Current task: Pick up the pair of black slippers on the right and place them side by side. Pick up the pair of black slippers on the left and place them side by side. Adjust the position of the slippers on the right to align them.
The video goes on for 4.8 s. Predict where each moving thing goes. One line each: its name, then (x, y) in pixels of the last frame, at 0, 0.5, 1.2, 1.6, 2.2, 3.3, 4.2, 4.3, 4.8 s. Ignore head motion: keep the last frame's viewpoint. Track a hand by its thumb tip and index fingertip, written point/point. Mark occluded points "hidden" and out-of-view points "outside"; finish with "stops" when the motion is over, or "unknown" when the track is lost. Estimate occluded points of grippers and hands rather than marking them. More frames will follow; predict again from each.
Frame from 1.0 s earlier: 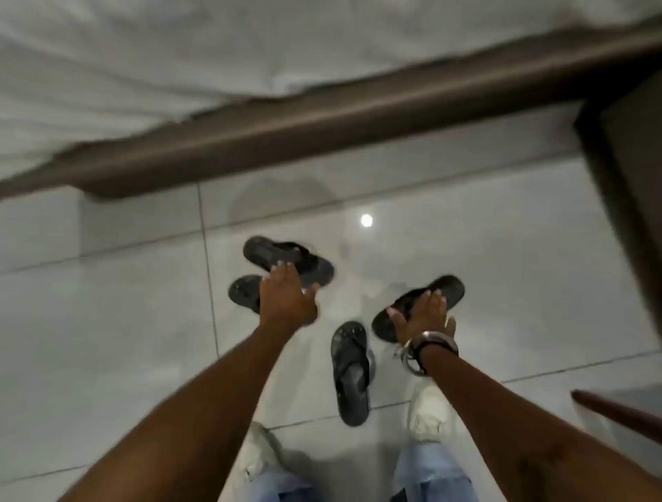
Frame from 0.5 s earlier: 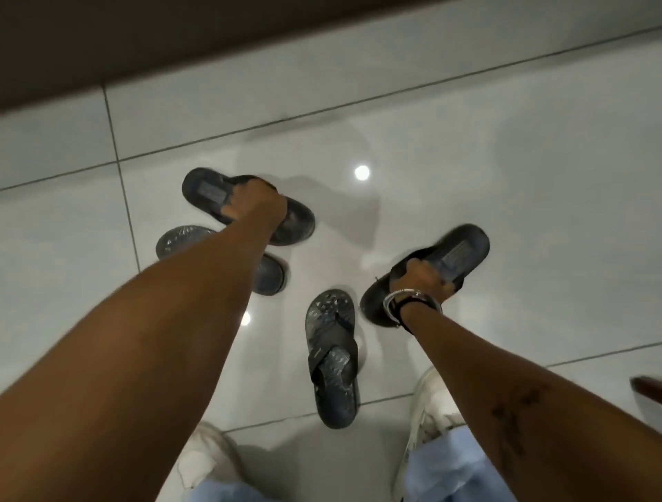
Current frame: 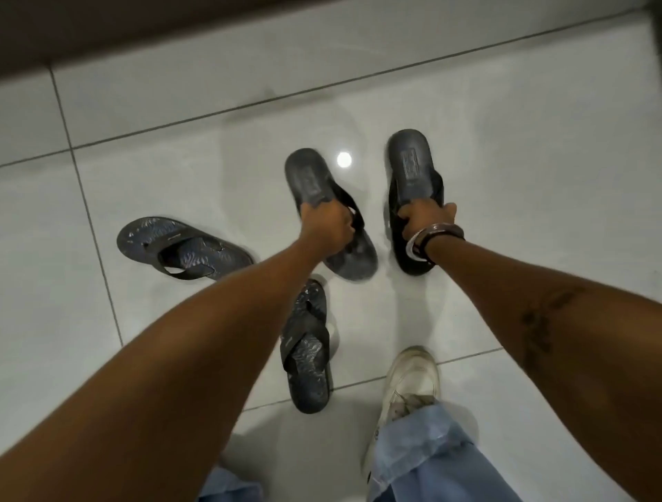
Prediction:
black flip-flop with heel logo: (331, 214) (357, 220) stops
black flip-flop with worn patterned footbed: (185, 252) (185, 252) (191, 252) (161, 266) (182, 278) (74, 241) (49, 224) (44, 225) (50, 225)
black flip-flop with worn patterned footbed: (306, 346) (306, 346) (305, 338) (270, 282) (234, 267) (126, 230) (111, 212) (105, 211) (104, 211)
left hand: (347, 227)/(345, 232) (349, 232)/(361, 223) (152, 272)/(158, 276) (150, 267)/(148, 277) (185, 280)/(185, 286) (91, 215)/(82, 227) (80, 195)/(55, 201) (77, 189)/(52, 192) (292, 210)/(261, 186)
right hand: (408, 228)/(397, 220) (395, 245)/(390, 229) (299, 341)/(297, 328) (263, 282)/(282, 293) (239, 277)/(247, 290) (253, 257)/(259, 209) (265, 262)/(266, 211) (263, 261)/(265, 213) (383, 225)/(390, 230)

